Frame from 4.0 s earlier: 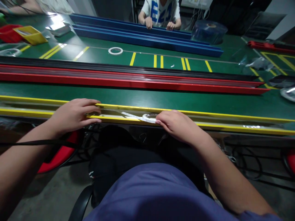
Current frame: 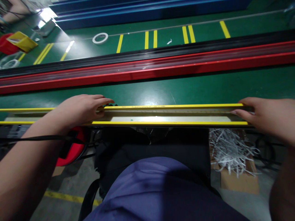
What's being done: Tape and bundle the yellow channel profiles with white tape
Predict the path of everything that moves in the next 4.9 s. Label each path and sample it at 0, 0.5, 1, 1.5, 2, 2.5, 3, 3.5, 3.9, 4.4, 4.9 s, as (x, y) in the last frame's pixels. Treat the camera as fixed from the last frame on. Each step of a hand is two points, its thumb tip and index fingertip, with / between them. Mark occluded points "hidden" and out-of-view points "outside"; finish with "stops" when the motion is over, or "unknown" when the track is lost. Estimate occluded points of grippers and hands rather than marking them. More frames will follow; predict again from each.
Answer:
yellow channel profile: (154, 115) (156, 114) (156, 114) (156, 115) (156, 115) (155, 115) (158, 114) (164, 113) (171, 111) (177, 110) (177, 112)
left hand: (106, 111)/(113, 103) (122, 112)/(132, 103) (138, 111)/(148, 105) (100, 110)/(107, 96) (114, 111)/(123, 98) (135, 110)/(148, 99) (156, 109)/(177, 102) (163, 109)/(184, 101) (172, 110)/(188, 103) (179, 111)/(194, 103) (189, 112)/(202, 104)

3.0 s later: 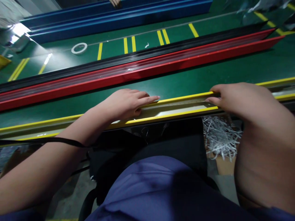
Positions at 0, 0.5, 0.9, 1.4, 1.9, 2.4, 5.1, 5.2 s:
yellow channel profile: (144, 112) (149, 111) (155, 108) (161, 107) (161, 108) (161, 110) (125, 118) (126, 117)
left hand: (140, 108)/(158, 98) (147, 107)/(165, 97) (155, 107)/(169, 98) (161, 107)/(175, 98) (171, 106)/(182, 98) (181, 103)/(190, 98) (110, 129)/(109, 111) (104, 128)/(104, 111)

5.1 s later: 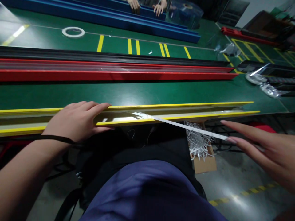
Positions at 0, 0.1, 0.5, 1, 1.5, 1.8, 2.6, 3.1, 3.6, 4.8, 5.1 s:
yellow channel profile: (127, 115) (127, 114) (130, 113) (132, 111) (135, 112) (135, 112) (137, 112) (137, 112) (138, 111) (145, 111) (144, 110)
left hand: (111, 124)/(110, 107) (104, 124)/(104, 106) (101, 125)/(99, 104) (95, 113)/(97, 105) (82, 113)/(85, 107) (83, 111)/(86, 107) (92, 111)/(94, 107) (104, 111)/(106, 105) (117, 110)/(126, 102) (152, 107)/(154, 106) (164, 107)/(166, 106)

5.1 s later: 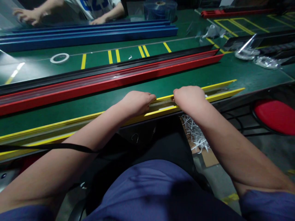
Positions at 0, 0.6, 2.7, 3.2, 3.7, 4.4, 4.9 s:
yellow channel profile: (129, 113) (129, 113) (135, 113) (132, 112) (137, 109) (130, 113) (131, 111)
left hand: (147, 105)/(150, 104) (164, 101)/(167, 99) (132, 110)/(132, 108) (132, 110)/(133, 107) (131, 110)/(132, 107) (131, 109)/(131, 104) (133, 110)/(133, 103)

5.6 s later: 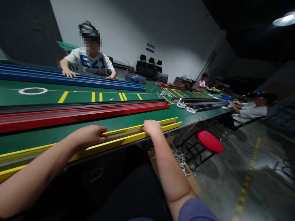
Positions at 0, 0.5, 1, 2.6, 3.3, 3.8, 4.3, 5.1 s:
yellow channel profile: (106, 140) (101, 142) (102, 141) outside outside outside outside outside
left hand: (106, 138)/(105, 137) (111, 136)/(107, 135) (110, 145)/(99, 139) outside (65, 164)/(51, 150) (26, 179)/(18, 156) (25, 163)/(24, 157) (26, 158)/(16, 160)

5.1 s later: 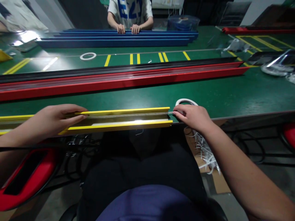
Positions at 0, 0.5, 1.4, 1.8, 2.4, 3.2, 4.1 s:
yellow channel profile: (62, 122) (63, 122) (63, 122) (60, 122) (53, 124) outside outside
white tape roll: (187, 106) (187, 105) (188, 104) (231, 87) (222, 90) (223, 96) (223, 96)
left hand: (87, 116)/(86, 115) (85, 117)/(85, 114) (84, 118)/(83, 115) (85, 117)/(84, 116) (87, 116)/(87, 114) (77, 117)/(84, 111) (11, 115)/(22, 113)
right hand: (174, 112)/(174, 111) (169, 111)/(175, 112) (172, 112)/(173, 113) (209, 92)/(214, 93) (209, 96)/(215, 90) (105, 116)/(101, 111) (78, 118)/(73, 121)

